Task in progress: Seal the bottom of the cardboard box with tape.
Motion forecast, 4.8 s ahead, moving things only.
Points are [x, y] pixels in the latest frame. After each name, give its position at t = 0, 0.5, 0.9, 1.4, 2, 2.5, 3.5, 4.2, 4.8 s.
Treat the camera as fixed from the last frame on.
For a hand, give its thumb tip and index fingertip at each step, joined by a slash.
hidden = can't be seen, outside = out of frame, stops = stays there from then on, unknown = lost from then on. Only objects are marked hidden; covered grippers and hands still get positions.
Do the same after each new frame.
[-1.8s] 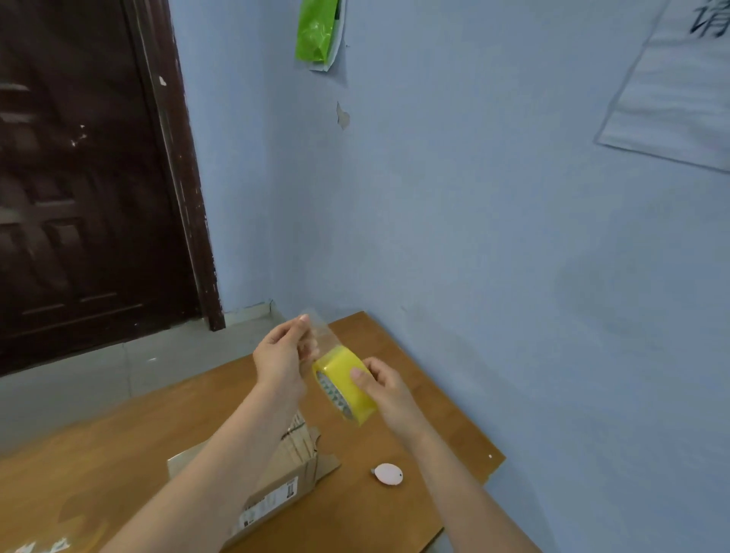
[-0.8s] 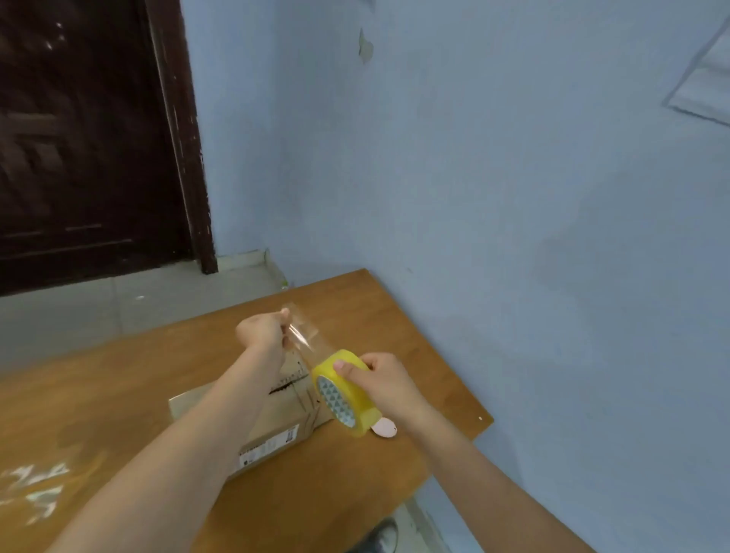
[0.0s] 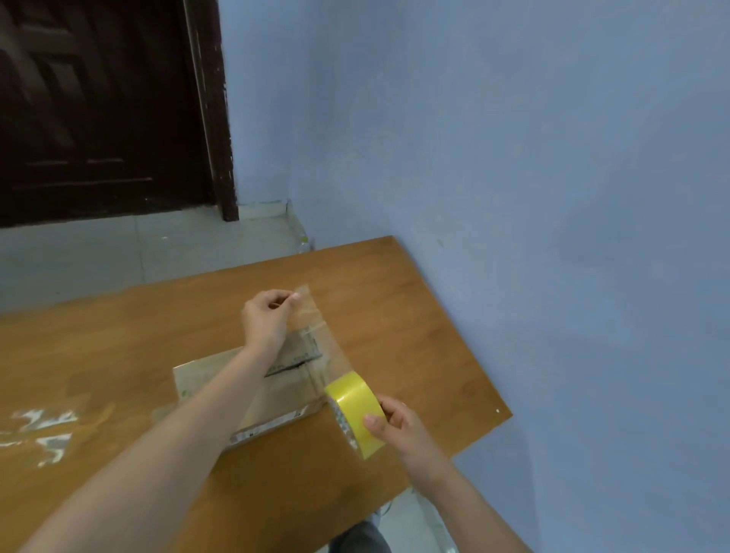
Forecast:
yellow packing tape roll: [355, 415] [359, 414] [358, 417] [352, 425] [343, 433] [339, 433] [343, 432] [335, 433] [336, 433]
left hand: [296, 293]/[295, 296] [309, 299]/[306, 302] [310, 305]/[307, 308] [312, 308]/[307, 311] [306, 306]/[300, 309] [301, 305]/[298, 310] [304, 306]/[298, 310] [301, 323]/[285, 329] [287, 334]/[283, 345]
right hand: [356, 420]/[353, 415] [365, 430]/[359, 419] [363, 433]/[354, 420] [346, 414]/[348, 429] [332, 415]/[335, 434] [334, 413]/[351, 437] [337, 411]/[350, 437] [332, 410]/[353, 429] [331, 406]/[353, 424]

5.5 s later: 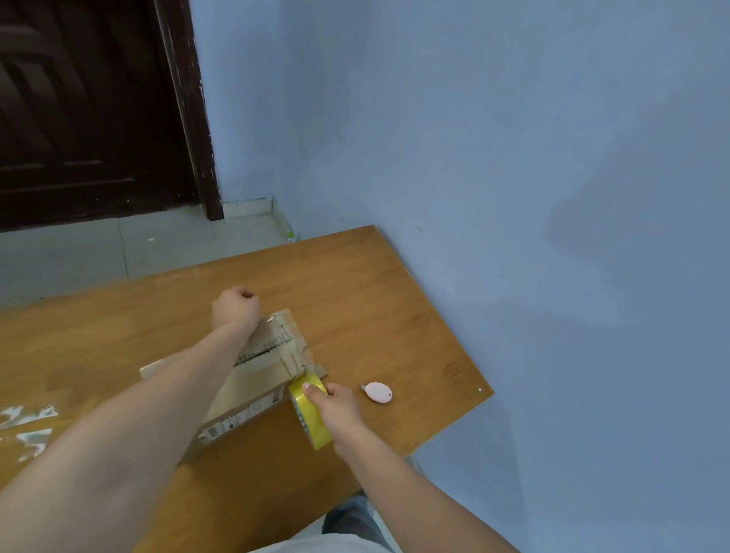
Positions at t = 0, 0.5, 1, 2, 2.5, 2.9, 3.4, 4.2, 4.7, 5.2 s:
yellow packing tape roll: [311, 410] [291, 394] [291, 392] [291, 417] [296, 412] stops
small pink oval cutter: [379, 392] [379, 392] [379, 392] [379, 392] [379, 392] [375, 390] [312, 372] [298, 370] [304, 369] [367, 384]
left hand: [250, 304]/[253, 302] [269, 361]/[269, 319] [264, 369]/[272, 329] [304, 382]/[275, 322] [306, 385]/[280, 319] [307, 382]/[278, 317] [307, 381]/[278, 317] [300, 379]/[278, 317] [306, 380]/[277, 317] [308, 381]/[277, 316]
right hand: [305, 382]/[318, 399] [286, 367]/[283, 384] [290, 380]/[290, 394] [299, 402]/[288, 416] [340, 381]/[346, 394] [372, 393]/[379, 385] [301, 378]/[306, 355] [285, 376]/[296, 379] [293, 369]/[302, 369] [362, 386]/[372, 371]

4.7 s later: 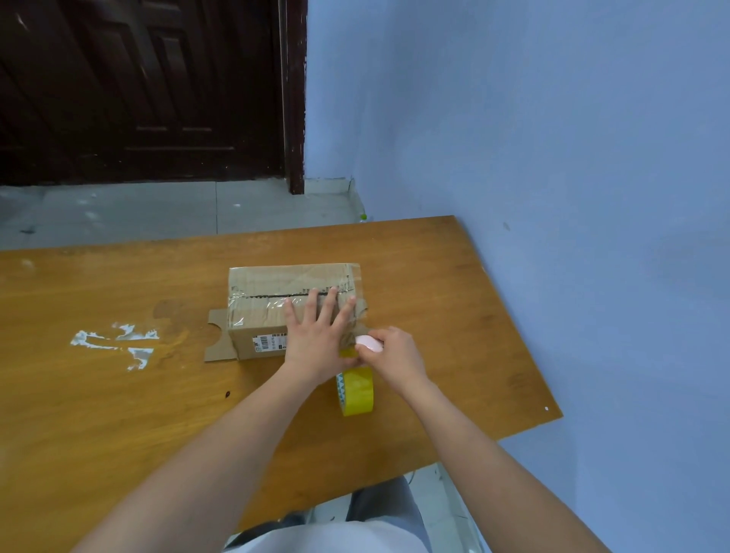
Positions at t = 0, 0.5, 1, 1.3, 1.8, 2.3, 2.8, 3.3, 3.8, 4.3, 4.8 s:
yellow packing tape roll: [355, 384] [355, 384] [355, 384] [356, 384] [358, 395] [361, 392] [438, 323] [447, 322] [458, 317] stops
brown cardboard box: [294, 309] [294, 309] [294, 309] [294, 309] [294, 309] [294, 309] [294, 309] [297, 324] stops
small pink oval cutter: [370, 344] [426, 375] stops
left hand: [370, 356]/[352, 289] [372, 357]/[352, 288] [370, 359]/[352, 290] [361, 324]/[353, 291] [347, 329]/[346, 304] [342, 330]/[344, 300] [355, 320]/[345, 294] [350, 351]/[340, 312] [361, 307]/[324, 274] stops
right hand: [359, 342]/[366, 344] [420, 375]/[432, 362] [354, 351]/[351, 349] [351, 353]/[348, 350] [352, 371]/[351, 367] [361, 369]/[358, 364] [435, 310]/[431, 311] [414, 323]/[408, 307] [360, 281]/[353, 286] [349, 293]/[342, 285] [361, 300]/[346, 302]

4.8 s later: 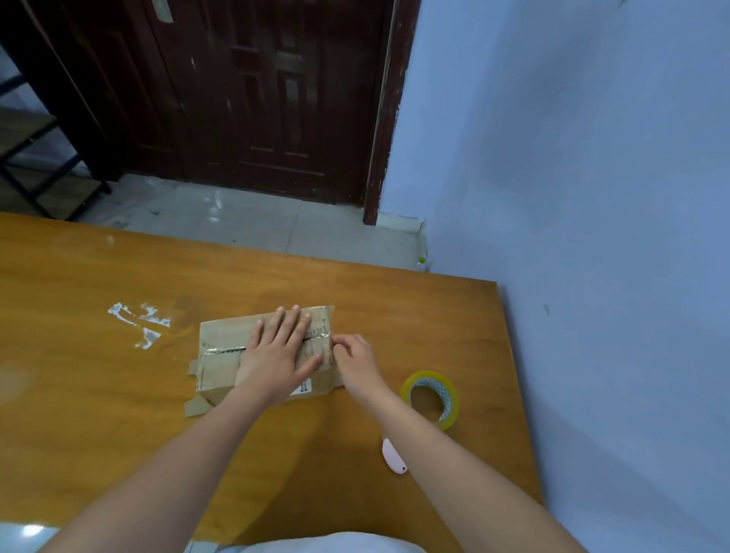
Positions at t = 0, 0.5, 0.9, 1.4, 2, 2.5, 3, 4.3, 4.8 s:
right hand: [336, 347]/[324, 344] [336, 322]/[324, 326] [331, 304]/[319, 305] [334, 309]/[338, 316] [331, 325]/[334, 334] [353, 341]/[342, 329] [338, 370]/[339, 356] [330, 365]/[340, 357] [329, 365]/[345, 346]

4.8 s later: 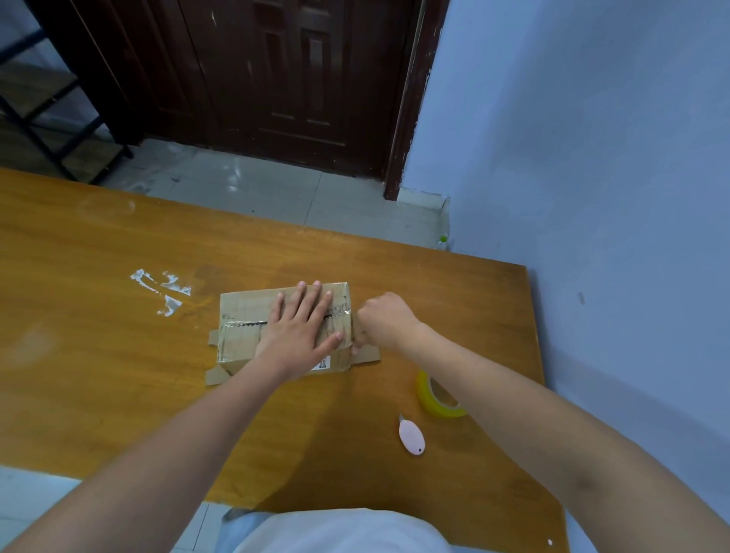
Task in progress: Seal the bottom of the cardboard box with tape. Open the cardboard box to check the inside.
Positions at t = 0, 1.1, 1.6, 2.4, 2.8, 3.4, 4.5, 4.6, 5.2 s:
brown cardboard box: [285, 331] [287, 315] [326, 229] [310, 298] [309, 300] [306, 300] [299, 313] [299, 312] [303, 307]
left hand: [341, 332]/[328, 285] [203, 274]/[238, 295] [255, 262]/[254, 243] [190, 222]/[196, 220] [305, 305]/[312, 281] [286, 306]/[299, 276] [285, 333]/[292, 328] [287, 339]/[293, 330] [218, 246]/[212, 255]
right hand: [349, 344]/[366, 325] [349, 243]/[334, 286] [391, 255]/[401, 217] [435, 270]/[427, 256] [339, 267]/[343, 240] [351, 249]/[348, 249] [335, 285]/[335, 284] [328, 283]/[337, 280] [424, 264]/[419, 284]

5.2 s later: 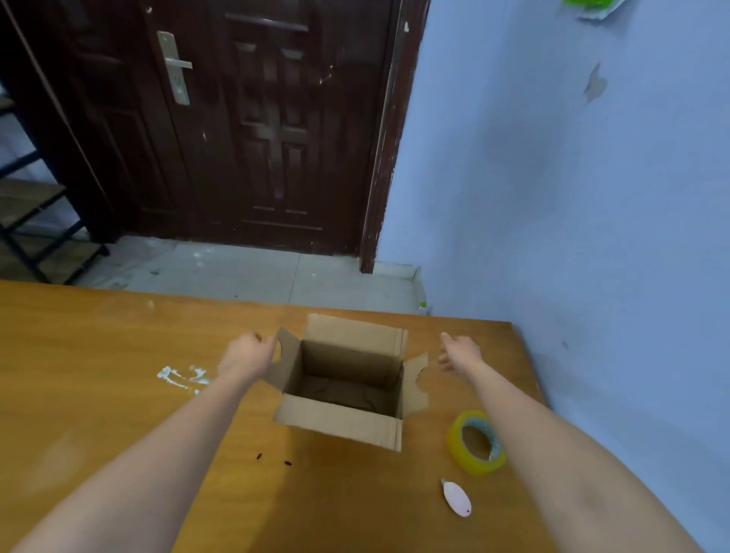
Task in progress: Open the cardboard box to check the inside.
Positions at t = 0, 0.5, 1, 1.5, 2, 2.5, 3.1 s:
left hand: [270, 335]/[260, 344] [315, 363]/[302, 365] [329, 410]/[319, 363] [324, 402]/[315, 376] [330, 379]/[311, 346] [341, 385]/[316, 353] [358, 397]/[342, 352]
right hand: [443, 331]/[440, 349] [397, 368]/[394, 363] [392, 357]/[418, 340] [409, 327]/[397, 345] [380, 366]/[383, 357] [371, 369]/[389, 338] [381, 372]/[402, 343]

